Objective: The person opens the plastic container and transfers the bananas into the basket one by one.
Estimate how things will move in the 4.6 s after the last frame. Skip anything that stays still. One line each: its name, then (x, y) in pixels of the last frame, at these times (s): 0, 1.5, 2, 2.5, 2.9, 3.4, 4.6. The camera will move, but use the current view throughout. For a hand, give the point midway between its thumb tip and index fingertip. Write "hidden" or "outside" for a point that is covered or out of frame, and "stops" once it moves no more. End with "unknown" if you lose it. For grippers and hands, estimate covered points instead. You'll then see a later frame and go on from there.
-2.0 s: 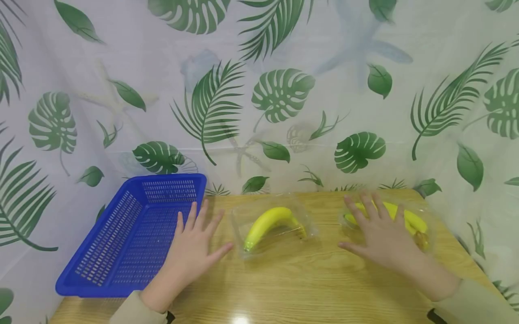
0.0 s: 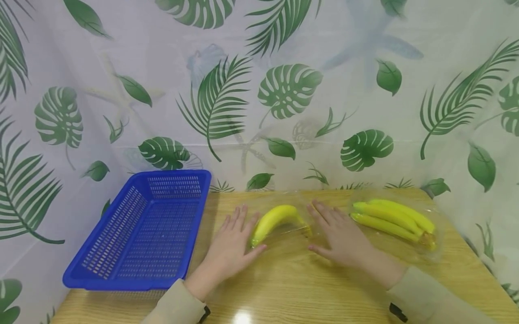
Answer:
clear plastic clamshell container: (280, 225) (291, 231) (294, 234) (298, 237) stops
single yellow banana: (279, 215) (293, 223) (296, 225) (300, 229) stops
right hand: (312, 219) (322, 237) (326, 243) (331, 248) (331, 249) (330, 247) (296, 245)

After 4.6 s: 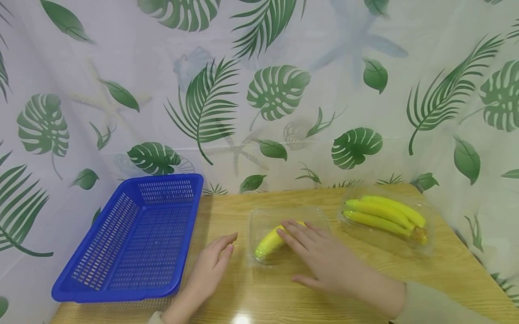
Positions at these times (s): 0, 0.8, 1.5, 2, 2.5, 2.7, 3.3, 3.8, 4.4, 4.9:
left hand: (245, 232) (247, 239) (251, 245) (254, 249) (256, 250) (258, 252) (258, 252) (260, 255) stops
right hand: (289, 245) (273, 248) (265, 247) (263, 244) (263, 244) (263, 244) (261, 246) stops

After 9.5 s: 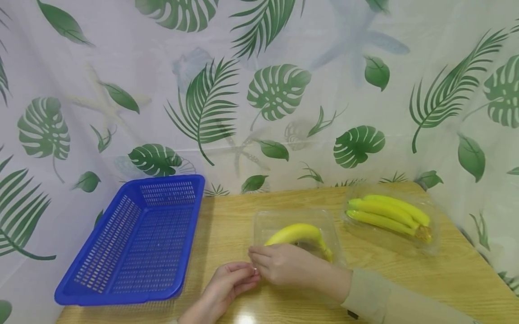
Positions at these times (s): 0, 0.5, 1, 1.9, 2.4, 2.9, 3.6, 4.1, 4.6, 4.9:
left hand: (263, 260) (263, 259) (263, 259) (262, 260) (264, 262) (278, 267) (293, 269) (303, 270) (311, 269) (316, 270)
right hand: (265, 255) (263, 255) (262, 253) (264, 251) (266, 246) (279, 246) (300, 243) (314, 243) (326, 245) (329, 246)

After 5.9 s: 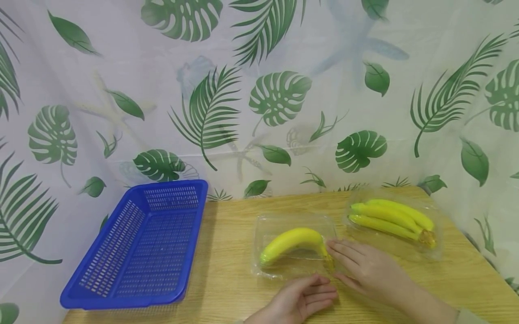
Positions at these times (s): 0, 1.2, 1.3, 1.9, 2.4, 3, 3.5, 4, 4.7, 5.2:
right hand: (333, 252) (330, 254) (329, 254) (329, 254) (330, 255) (329, 255) (332, 251) (330, 251) (330, 244) (328, 237)

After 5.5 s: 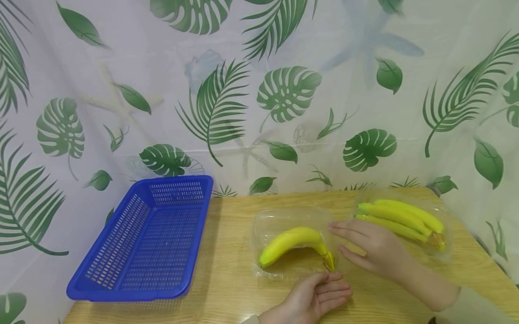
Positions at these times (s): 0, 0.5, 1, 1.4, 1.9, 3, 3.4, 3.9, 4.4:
clear plastic clamshell container: (298, 243) (298, 242) (297, 241) (297, 239) (297, 237) (296, 233) stops
left hand: (338, 264) (338, 264) (338, 264) (338, 264) (340, 266) (336, 255) (320, 235) (299, 216) (285, 208)
right hand: (334, 232) (334, 219) (331, 206) (334, 198) (332, 190) (330, 179) stops

